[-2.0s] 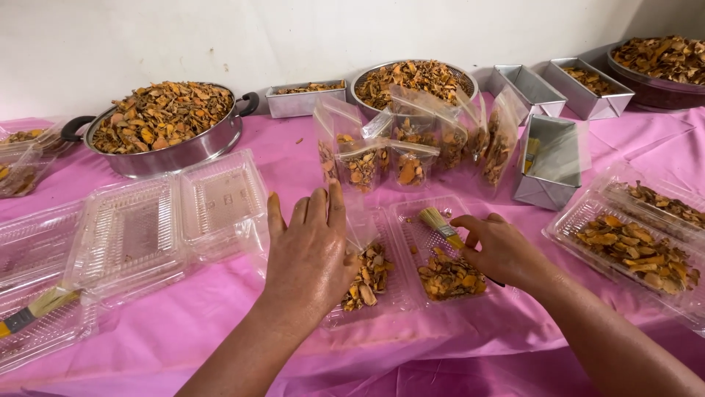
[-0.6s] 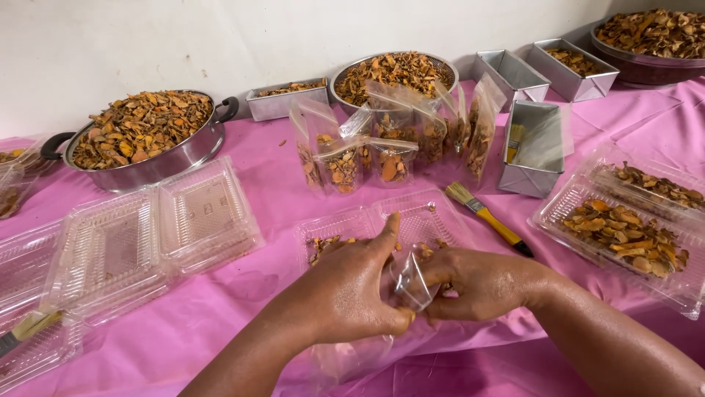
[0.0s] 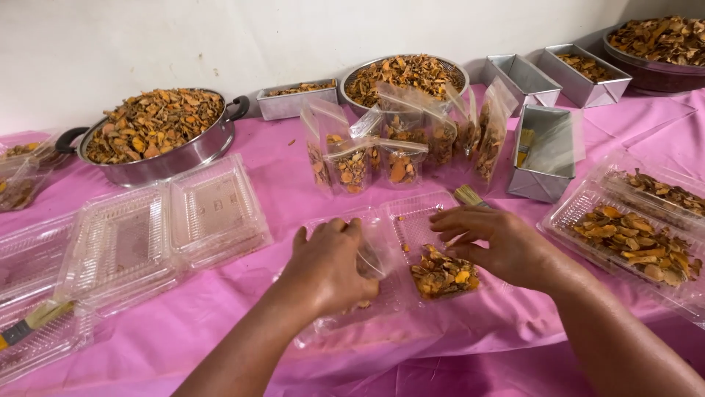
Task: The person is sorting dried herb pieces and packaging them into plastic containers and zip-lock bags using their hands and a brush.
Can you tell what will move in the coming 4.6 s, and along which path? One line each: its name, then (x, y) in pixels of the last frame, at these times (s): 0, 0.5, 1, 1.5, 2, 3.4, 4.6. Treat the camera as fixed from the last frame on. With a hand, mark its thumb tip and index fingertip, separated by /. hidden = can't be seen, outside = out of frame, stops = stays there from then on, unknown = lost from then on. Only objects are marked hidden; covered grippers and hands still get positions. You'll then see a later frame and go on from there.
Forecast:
clear zip-lock bag: (347, 285) (315, 261) (317, 257) (342, 247) (355, 247) (362, 213) (351, 248)
bunch of dried orange herb pieces: (443, 273) (427, 265) (422, 248) (434, 229) (426, 215) hidden hidden
left hand: (370, 291)/(355, 226) (358, 274)/(354, 219) (368, 271)/(363, 222) (410, 258)/(387, 219) (428, 237)/(405, 200) (375, 235)/(361, 171) (403, 246)/(398, 201)
right hand: (446, 264)/(428, 239) (439, 270)/(415, 244) (434, 249)/(422, 235) (447, 221)/(436, 212) (430, 218)/(429, 190) (413, 276)/(402, 234) (431, 236)/(416, 204)

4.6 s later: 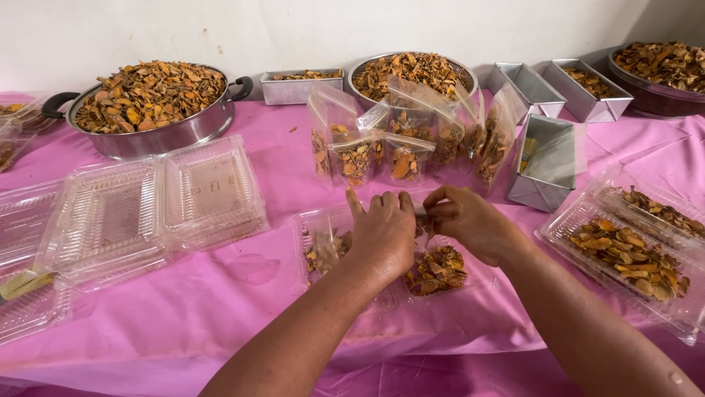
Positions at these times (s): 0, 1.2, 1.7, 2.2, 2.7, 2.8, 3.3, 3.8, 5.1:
clear zip-lock bag: (350, 243) (395, 193) (354, 214) (345, 235) (346, 238) (348, 236) (364, 232) (398, 190) (354, 155)
left hand: (404, 244)/(402, 199) (399, 203)/(399, 166) (358, 237)/(342, 155) (367, 232)/(383, 177) (388, 239)/(397, 189) (393, 240)/(401, 193) (415, 238)/(411, 182) (412, 206)/(377, 121) (365, 185)/(340, 106)
right hand: (432, 237)/(419, 203) (412, 282)/(417, 171) (455, 286)/(422, 251) (434, 274)/(421, 262) (430, 228)/(425, 207) (429, 237)/(418, 221) (429, 210)/(428, 183) (474, 159)/(475, 149) (437, 232)/(429, 217)

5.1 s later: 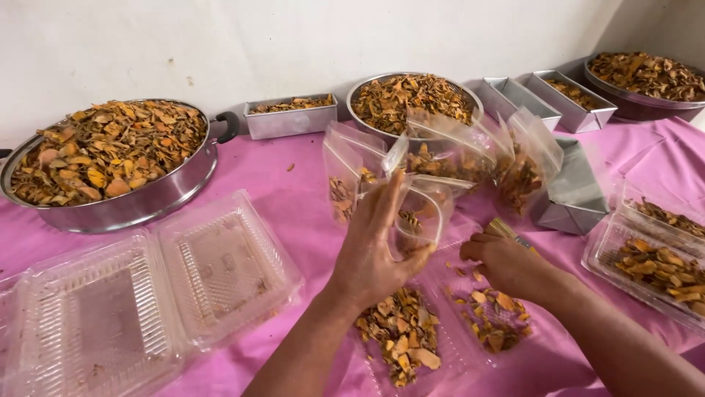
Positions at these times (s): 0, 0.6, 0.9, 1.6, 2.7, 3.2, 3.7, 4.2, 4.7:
clear zip-lock bag: (416, 218) (448, 221) (437, 226) (467, 249) (469, 255) (449, 241) (451, 240) (429, 221) (444, 229)
left hand: (427, 249)/(401, 165) (459, 245)/(434, 166) (442, 251)/(431, 180) (456, 272)/(462, 204) (461, 277)/(460, 212) (461, 262)/(437, 201) (462, 260)/(435, 200) (453, 245)/(387, 179) (461, 253)/(412, 187)
right hand: (477, 275)/(466, 258) (475, 273)/(467, 266) (462, 295)/(454, 283) (495, 291)/(484, 289) (521, 235)/(514, 216) (467, 244)/(462, 226) (475, 237)/(459, 227) (503, 300)/(483, 277) (512, 299)/(503, 288)

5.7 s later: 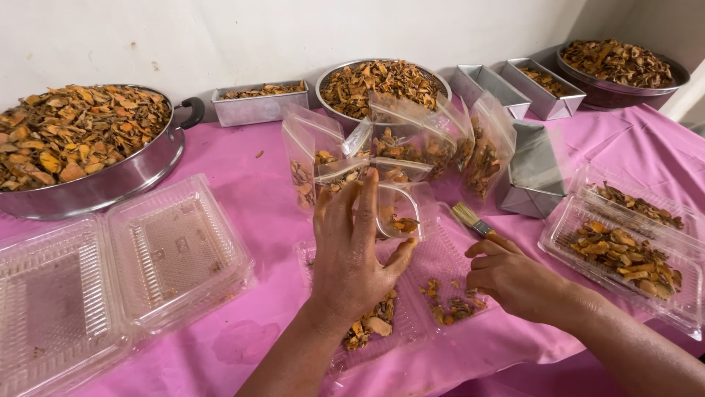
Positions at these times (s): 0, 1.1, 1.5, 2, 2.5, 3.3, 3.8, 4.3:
clear zip-lock bag: (402, 218) (389, 211) stops
left hand: (416, 235)/(370, 176) (410, 234)/(349, 169) (416, 236)/(355, 169) (415, 235)/(361, 171) (418, 237)/(359, 174) (417, 244)/(358, 171) stops
right hand: (470, 290)/(472, 294) (445, 195)/(429, 182) (428, 310)/(413, 291) (425, 310)/(425, 315) (432, 314)/(433, 315) (421, 208)/(394, 190) (463, 230)/(445, 216) (454, 315)/(441, 321)

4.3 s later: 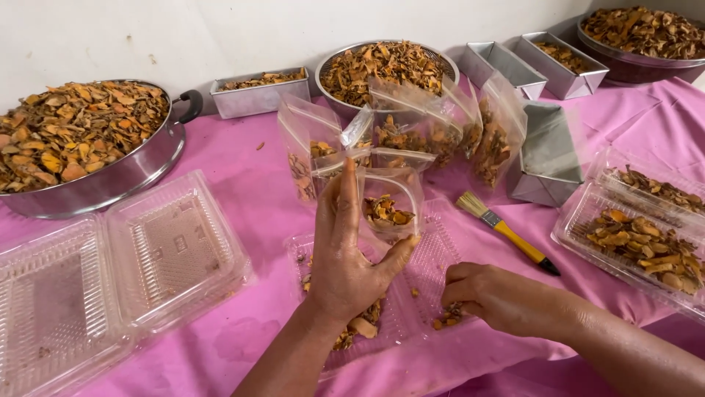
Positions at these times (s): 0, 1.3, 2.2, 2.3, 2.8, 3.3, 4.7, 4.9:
right hand: (458, 310)/(445, 315) (406, 188)/(389, 184) (453, 262)/(448, 272) (454, 262)/(450, 272) (458, 312)/(427, 315) (453, 318)/(447, 322) (430, 294)/(415, 281) (414, 293)/(404, 293)

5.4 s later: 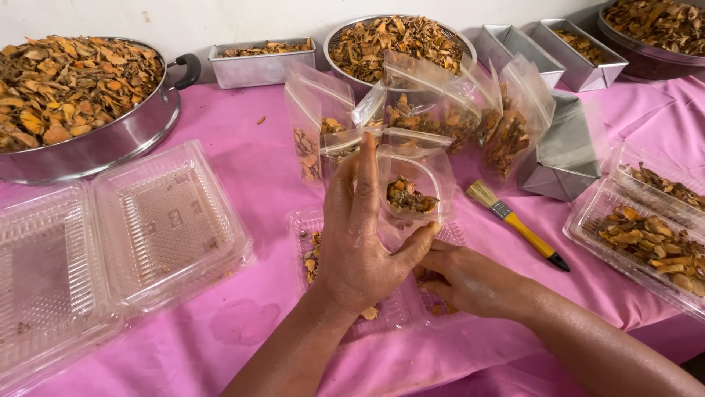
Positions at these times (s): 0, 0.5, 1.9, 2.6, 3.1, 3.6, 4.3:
left hand: (436, 219)/(365, 138) (440, 223)/(367, 140) (441, 226)/(368, 142) (441, 222)/(362, 141) (439, 221)/(367, 142) (442, 226)/(369, 143) (448, 229)/(371, 146)
right hand: (422, 289)/(415, 282) (452, 276)/(449, 279) (487, 204)/(487, 203) (469, 268)/(464, 269) (430, 312)/(425, 313) (429, 310)/(428, 316) (503, 179)/(500, 169)

